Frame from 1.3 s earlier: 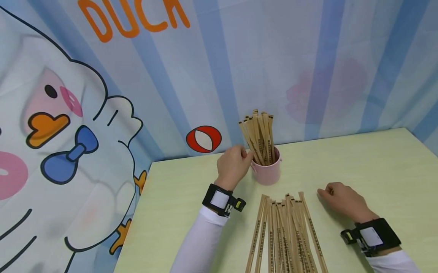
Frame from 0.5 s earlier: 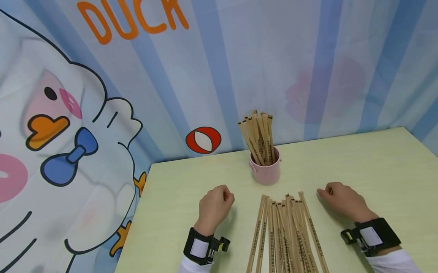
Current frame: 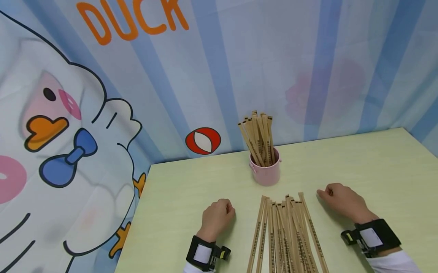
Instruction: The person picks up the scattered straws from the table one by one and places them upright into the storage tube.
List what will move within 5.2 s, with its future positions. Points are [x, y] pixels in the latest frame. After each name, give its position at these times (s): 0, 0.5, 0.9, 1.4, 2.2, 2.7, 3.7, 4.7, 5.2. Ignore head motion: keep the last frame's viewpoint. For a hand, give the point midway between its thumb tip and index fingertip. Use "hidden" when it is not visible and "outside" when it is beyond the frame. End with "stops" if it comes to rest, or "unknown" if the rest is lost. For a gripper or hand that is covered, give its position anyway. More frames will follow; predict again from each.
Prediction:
paper-wrapped straw: [313, 231] [313, 231] [313, 231] [315, 232] [320, 221] [306, 137] [273, 136] [270, 143] hidden
right hand: [315, 193] [308, 199] [303, 205] [305, 207] [307, 189] [302, 123] [270, 129] [267, 140] [283, 149]

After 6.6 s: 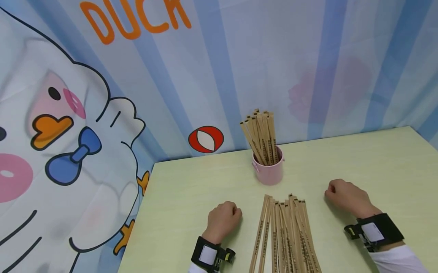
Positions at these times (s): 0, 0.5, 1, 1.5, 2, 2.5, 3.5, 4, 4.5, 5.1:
paper-wrapped straw: [258, 234] [258, 234] [258, 233] [257, 232] [246, 213] [240, 142] [252, 136] [256, 147] [256, 148] hidden
left hand: [235, 209] [254, 219] [255, 223] [251, 222] [242, 200] [236, 144] [250, 140] [252, 149] [253, 152] [249, 162]

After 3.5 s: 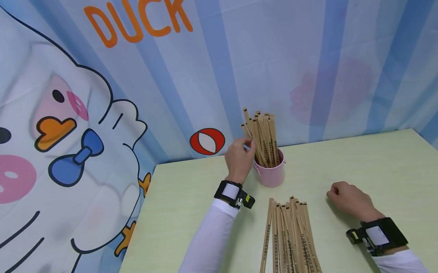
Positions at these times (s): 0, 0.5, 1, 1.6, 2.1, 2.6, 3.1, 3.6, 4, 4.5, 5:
paper-wrapped straw: [253, 138] [257, 149] [258, 150] hidden hidden hidden hidden hidden hidden hidden hidden
paper-wrapped straw: [312, 239] [312, 239] [312, 239] [312, 239] [312, 239] [312, 239] [312, 239] [312, 239] [312, 239] [313, 240] [321, 230]
left hand: [251, 142] [254, 151] [254, 154] [250, 163] [239, 195] [238, 208] stops
right hand: [324, 193] [324, 193] [324, 192] [324, 192] [324, 193] [325, 193] [321, 194] [304, 208] [302, 213] [303, 213] [308, 199]

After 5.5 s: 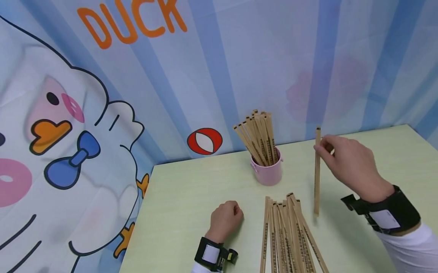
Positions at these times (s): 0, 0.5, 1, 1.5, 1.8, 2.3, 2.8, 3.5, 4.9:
paper-wrapped straw: [317, 172] [294, 118] [281, 128] [274, 141] stops
right hand: [309, 151] [294, 108] [278, 117] [270, 131] [270, 136] [275, 138] [294, 154] [313, 190] [315, 197]

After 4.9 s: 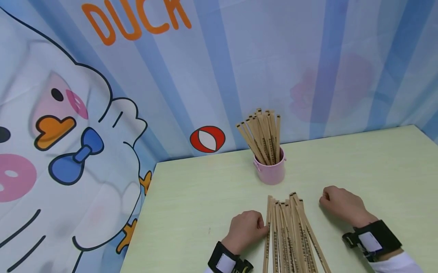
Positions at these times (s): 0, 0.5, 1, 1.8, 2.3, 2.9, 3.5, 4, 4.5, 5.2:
paper-wrapped straw: [268, 235] [267, 234] [259, 230] [241, 140] [244, 127] [251, 138] [255, 146] hidden hidden hidden
left hand: [261, 222] [260, 222] [253, 214] [237, 137] [241, 126] [249, 140] [253, 149] [249, 162] [235, 198] [240, 210]

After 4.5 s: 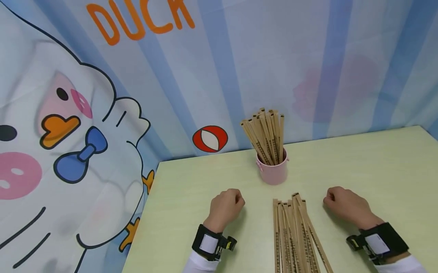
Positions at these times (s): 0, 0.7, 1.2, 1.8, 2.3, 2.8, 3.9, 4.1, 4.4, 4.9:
paper-wrapped straw: [314, 234] [314, 234] [314, 234] [314, 234] [313, 233] [317, 229] [307, 127] [298, 115] [288, 122] [282, 136]
left hand: [237, 198] [242, 210] stops
right hand: [322, 198] [322, 198] [310, 202] [303, 215] [303, 215] [304, 208] [301, 124] [294, 114] [284, 120] [278, 136]

